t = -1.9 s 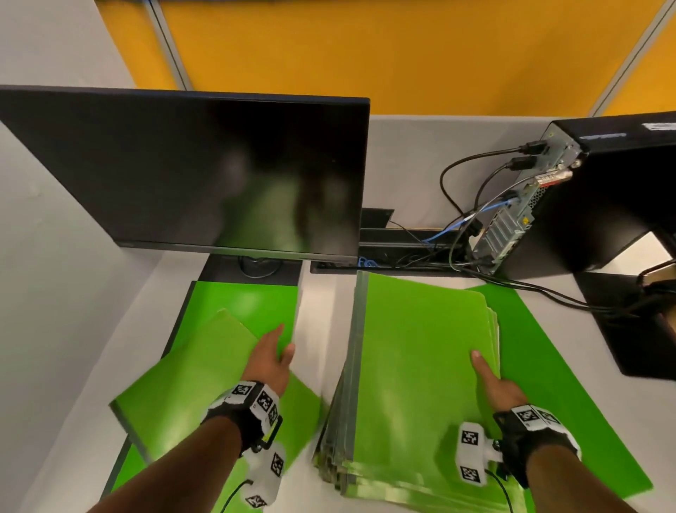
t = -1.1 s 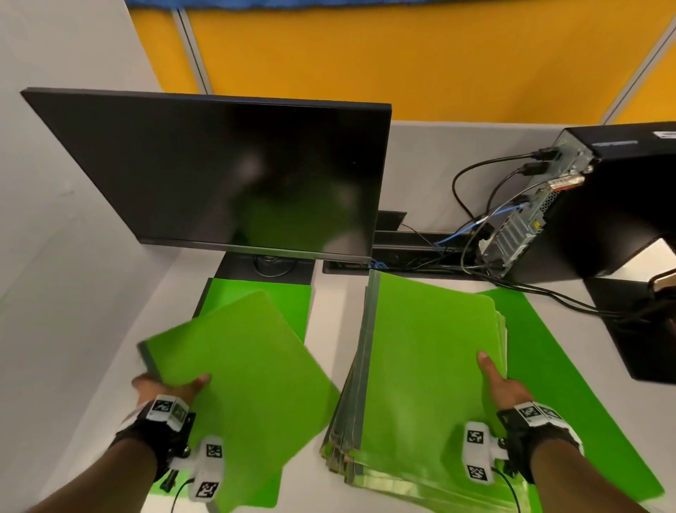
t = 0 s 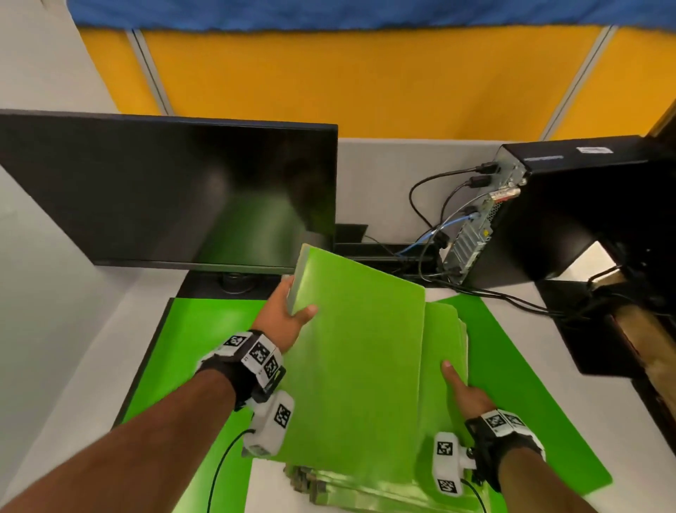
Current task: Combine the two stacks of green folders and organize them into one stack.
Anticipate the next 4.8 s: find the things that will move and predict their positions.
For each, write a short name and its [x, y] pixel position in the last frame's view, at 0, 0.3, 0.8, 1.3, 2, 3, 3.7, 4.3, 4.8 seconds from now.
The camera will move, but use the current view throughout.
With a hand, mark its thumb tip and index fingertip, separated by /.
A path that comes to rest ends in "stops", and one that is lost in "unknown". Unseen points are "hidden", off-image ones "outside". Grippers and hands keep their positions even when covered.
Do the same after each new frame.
stack of green folders: [438, 397] [392, 398] [395, 394] [392, 392] [419, 389] [340, 393] [335, 397] [323, 392] [329, 377]
light green folder: [354, 365] [384, 389] [398, 390] hidden hidden hidden hidden hidden hidden
long bright green folder: [201, 376] [201, 376] [201, 376] [201, 376] [254, 390] hidden hidden hidden hidden
left hand: [318, 307]/[305, 277] [341, 328]/[322, 304] [354, 340]/[332, 312] [227, 368]/[208, 357] [237, 400]/[179, 386] [262, 351]/[278, 374] [296, 392]/[273, 384] [288, 398]/[271, 383] [276, 388]/[276, 366]
right hand: [442, 360]/[455, 395] [454, 354]/[457, 388] [430, 367]/[444, 378] [427, 363]/[454, 373] [463, 382]/[483, 386] [379, 363]/[396, 357] [423, 348]/[430, 337] [381, 369]/[393, 358] [382, 341]/[401, 344]

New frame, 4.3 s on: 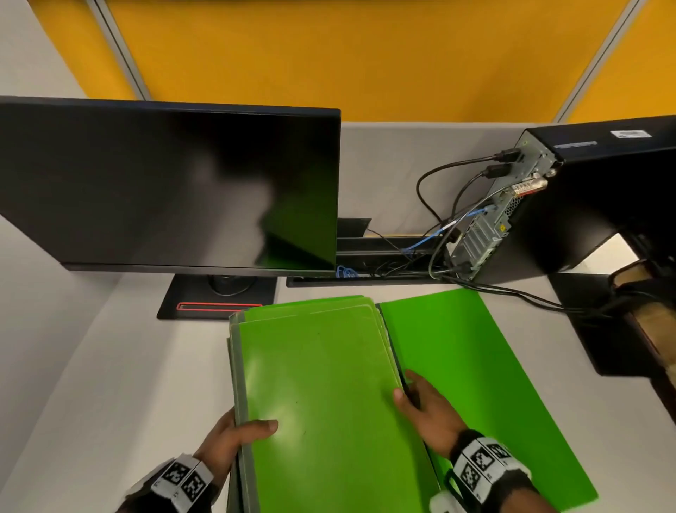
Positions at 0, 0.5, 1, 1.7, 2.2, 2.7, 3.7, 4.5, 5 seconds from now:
stack of green folders: [327, 413] [334, 397] [419, 401] [456, 389] [448, 382] [432, 388] [430, 332] [455, 390] [451, 379]
left hand: [289, 424]/[270, 405] [276, 423]/[274, 384] [376, 412]/[360, 392] [432, 385]/[396, 381] [419, 347]/[397, 367] [412, 370]/[353, 364] [361, 359]/[333, 284] [420, 379]/[387, 376] [416, 363]/[390, 362]
right hand: [392, 387]/[402, 367] [393, 358]/[410, 350] [474, 356]/[486, 361] [495, 352]/[499, 364] [480, 341]/[493, 356] [467, 351]/[463, 355] [470, 351]/[497, 300] [489, 364]/[489, 358] [483, 343]/[487, 343]

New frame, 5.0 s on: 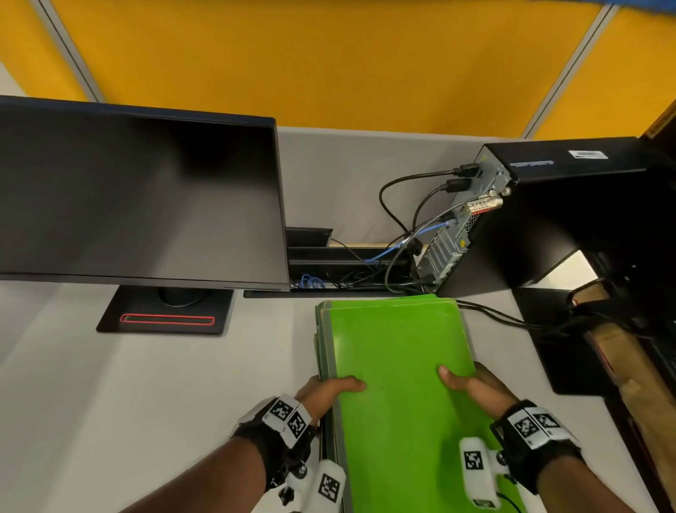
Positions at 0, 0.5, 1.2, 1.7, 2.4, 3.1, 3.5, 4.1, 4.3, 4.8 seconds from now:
stack of green folders: [404, 402] [378, 406] [365, 424] [341, 365] [322, 380] [315, 379] [315, 383] [316, 379] [320, 379] [258, 370]
left hand: [367, 386]/[344, 381] [337, 387]/[303, 378] [314, 415]/[288, 359] [259, 418]/[249, 333] [240, 429]/[210, 310] [221, 446]/[190, 330] [221, 443]/[169, 301] [232, 424]/[184, 296] [238, 417]/[190, 306] [178, 402]/[155, 321]
right hand: [435, 367]/[444, 362] [414, 371]/[421, 359] [427, 398]/[444, 355] [400, 383]/[451, 319] [399, 405]/[401, 329] [407, 398]/[404, 329] [435, 373]/[429, 293] [461, 348]/[410, 304] [429, 346]/[402, 325] [340, 333]/[345, 306]

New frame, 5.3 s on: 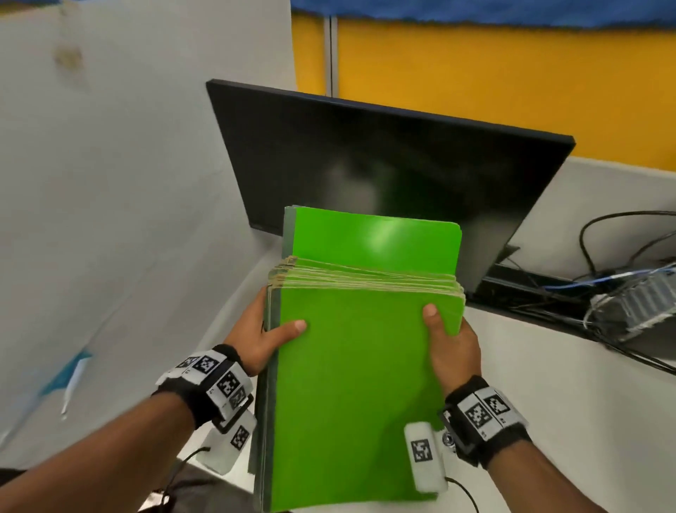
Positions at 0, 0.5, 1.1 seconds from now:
stack of green folders: [359, 365] [321, 399] [307, 405]
left hand: [309, 321]/[294, 283] [296, 333]/[269, 324] [288, 329]/[265, 323]
right hand: [427, 302]/[424, 304] [383, 336]/[385, 376] [371, 347]/[376, 390]

